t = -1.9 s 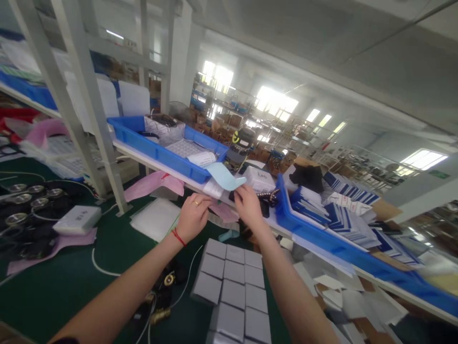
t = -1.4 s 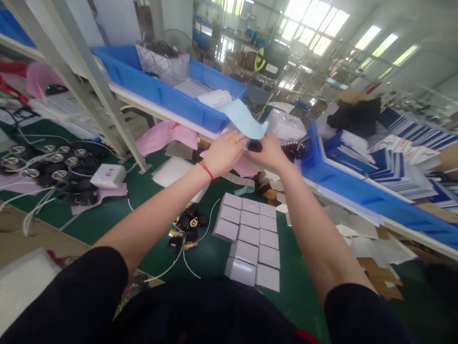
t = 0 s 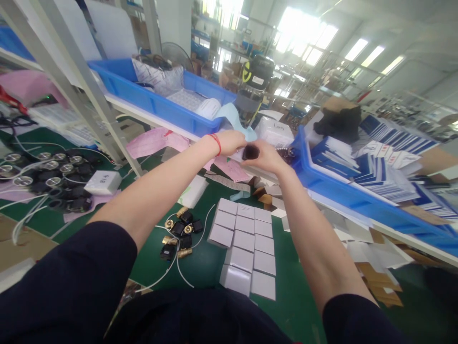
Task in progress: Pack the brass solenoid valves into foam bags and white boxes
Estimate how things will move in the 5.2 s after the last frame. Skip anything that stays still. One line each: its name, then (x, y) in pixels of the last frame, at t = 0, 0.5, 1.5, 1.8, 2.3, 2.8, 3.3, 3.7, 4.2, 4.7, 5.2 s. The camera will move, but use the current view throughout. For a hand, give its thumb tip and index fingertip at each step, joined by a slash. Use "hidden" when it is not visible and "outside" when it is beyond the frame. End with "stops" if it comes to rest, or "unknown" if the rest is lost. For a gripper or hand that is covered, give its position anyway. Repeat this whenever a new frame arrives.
black and brass valve with white cable: (185, 246) (185, 246) (185, 246) (187, 247) (189, 249) (191, 250) (203, 259) (243, 259) (273, 288) (293, 319) (262, 282)
black smartphone: (251, 152) (257, 158) (265, 158) stops
small flat white pack: hidden (239, 145) (219, 139) stops
left hand: (236, 149)/(238, 152) (235, 140)/(241, 134) (180, 242)/(182, 242) (188, 237)/(192, 225) (188, 247)/(190, 235) (192, 255)/(197, 245) (207, 258)/(206, 247) (255, 264)/(249, 242) (297, 321)/(292, 267) outside/(320, 301) (280, 306)/(268, 255)
right hand: (242, 164)/(245, 147) (244, 169)/(249, 144) (234, 278)/(232, 277) (217, 289)/(221, 290) (226, 294)/(229, 295) (232, 298)/(229, 298) (238, 288)/(232, 281) (239, 285)/(246, 242) (278, 306)/(258, 263) (284, 297)/(261, 285) (271, 324)/(244, 294)

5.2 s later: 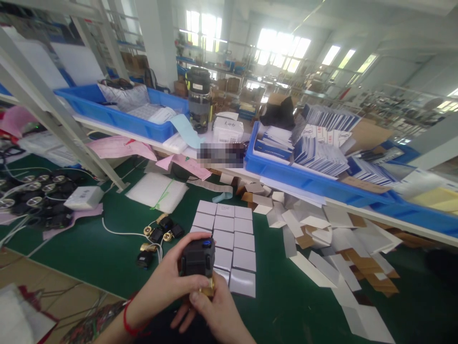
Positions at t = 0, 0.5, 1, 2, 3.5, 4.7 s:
black and brass valve with white cable: (199, 265) (201, 275) (215, 268) (200, 268) (198, 253) (191, 266)
left hand: (200, 280)/(206, 238) (209, 277)/(215, 245) (194, 239)/(214, 236) (201, 256)/(208, 246) (198, 242)/(211, 253) (186, 237)/(197, 244)
right hand: (187, 295)/(183, 278) (197, 297)/(172, 299) (229, 274)/(211, 305) (196, 299)/(206, 294) (229, 248)/(224, 267) (218, 285)/(212, 300)

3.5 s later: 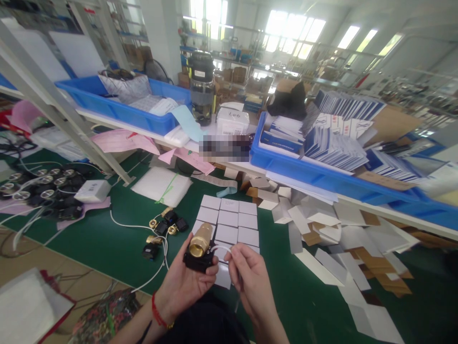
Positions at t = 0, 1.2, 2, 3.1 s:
black and brass valve with white cable: (200, 249) (193, 262) (191, 237) (200, 245)
left hand: (200, 238)/(213, 249) (186, 234)/(198, 241) (191, 226)/(190, 226) (196, 234)/(197, 236)
right hand: (232, 247)/(226, 264) (220, 282)/(214, 297) (201, 273)/(201, 284) (208, 251)/(209, 250)

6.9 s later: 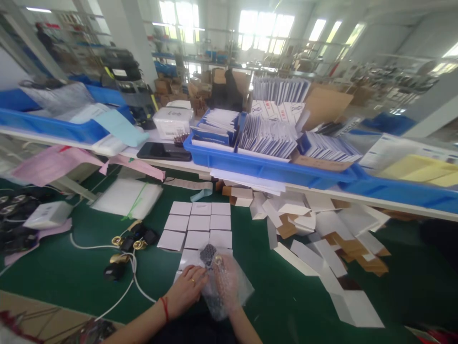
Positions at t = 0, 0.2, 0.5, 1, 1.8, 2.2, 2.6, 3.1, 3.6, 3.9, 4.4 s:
black and brass valve with white cable: hidden (214, 257) (214, 257) (214, 257) (232, 256) (256, 252) (279, 252) (260, 293) (247, 266) (194, 282) (189, 273)
translucent bubble bag: (228, 285) (231, 282) (227, 276) (227, 265) (231, 258) (254, 254) (278, 258) (261, 300) (239, 272) (193, 285) (189, 275)
small white cardboard box: hidden hidden hidden hidden (281, 228) (281, 228) (278, 235) (259, 264) (199, 271) (190, 266) (186, 272)
left hand: (203, 292)/(211, 280) (207, 288)/(210, 291) unknown

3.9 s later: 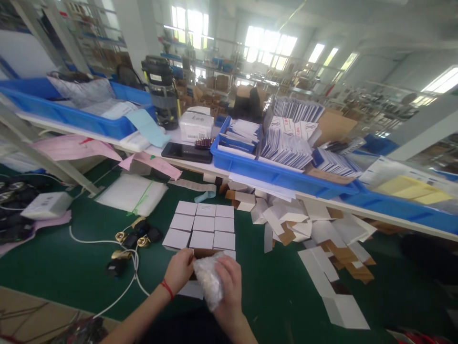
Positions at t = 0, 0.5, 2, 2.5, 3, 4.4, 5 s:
black and brass valve with white cable: (211, 277) (198, 271) hidden hidden hidden hidden hidden
translucent bubble bag: (210, 279) (198, 273) hidden hidden hidden hidden hidden
small white cardboard box: (203, 263) (199, 268) (202, 275) (206, 271) (205, 271) hidden (173, 259)
left hand: (190, 258)/(192, 265) (189, 259)/(190, 268) (196, 285)/(204, 261) (200, 281)/(210, 257) (194, 280)/(209, 258) unknown
right hand: (214, 281)/(217, 265) (206, 285)/(203, 261) (208, 294)/(206, 264) (209, 289)/(210, 255) (210, 290)/(211, 257) (211, 285)/(207, 289) (208, 288)/(205, 292)

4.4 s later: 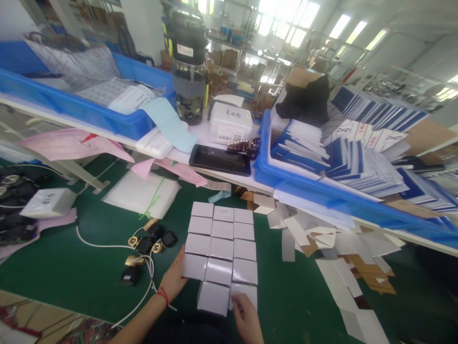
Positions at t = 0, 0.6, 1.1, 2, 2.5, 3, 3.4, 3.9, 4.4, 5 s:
black and brass valve with white cable: (165, 241) (168, 240) (172, 262) outside outside outside outside outside outside outside

